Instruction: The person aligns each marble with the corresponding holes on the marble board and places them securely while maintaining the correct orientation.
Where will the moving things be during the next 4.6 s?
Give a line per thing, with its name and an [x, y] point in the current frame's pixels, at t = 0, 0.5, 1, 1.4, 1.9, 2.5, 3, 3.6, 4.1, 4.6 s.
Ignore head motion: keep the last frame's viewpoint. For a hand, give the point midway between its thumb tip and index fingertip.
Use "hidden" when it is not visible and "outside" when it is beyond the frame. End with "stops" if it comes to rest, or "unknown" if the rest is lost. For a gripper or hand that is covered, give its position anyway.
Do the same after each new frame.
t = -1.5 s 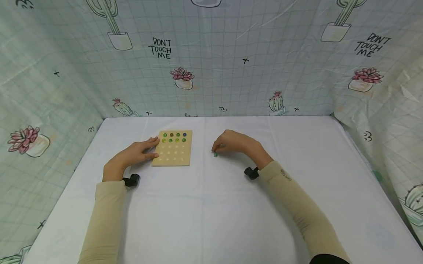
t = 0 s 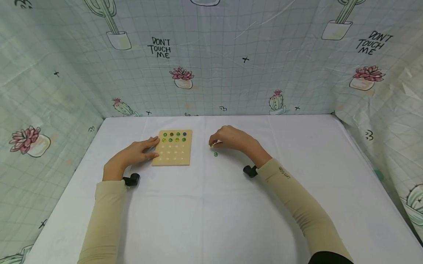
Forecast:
dark brown marble: [211, 146] [203, 145] [192, 144] [183, 143] [177, 144] [174, 144] [169, 144] [164, 145] stops
right hand: [211, 148] [202, 147] [190, 146] [182, 146] [175, 145] [172, 145] [168, 143] [161, 145] stops

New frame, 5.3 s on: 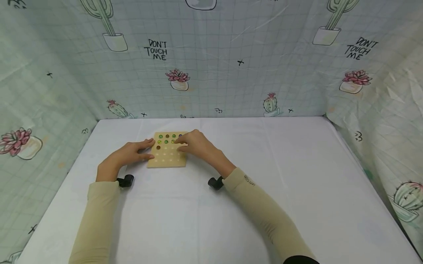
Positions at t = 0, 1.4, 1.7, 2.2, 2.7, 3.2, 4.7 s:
green glass marble: [212, 155] [212, 155] [211, 155] [210, 155] [207, 152] [201, 149] [169, 145]
right hand: [174, 147] [211, 156] [211, 157] [209, 156] [207, 153] [201, 151] [167, 147]

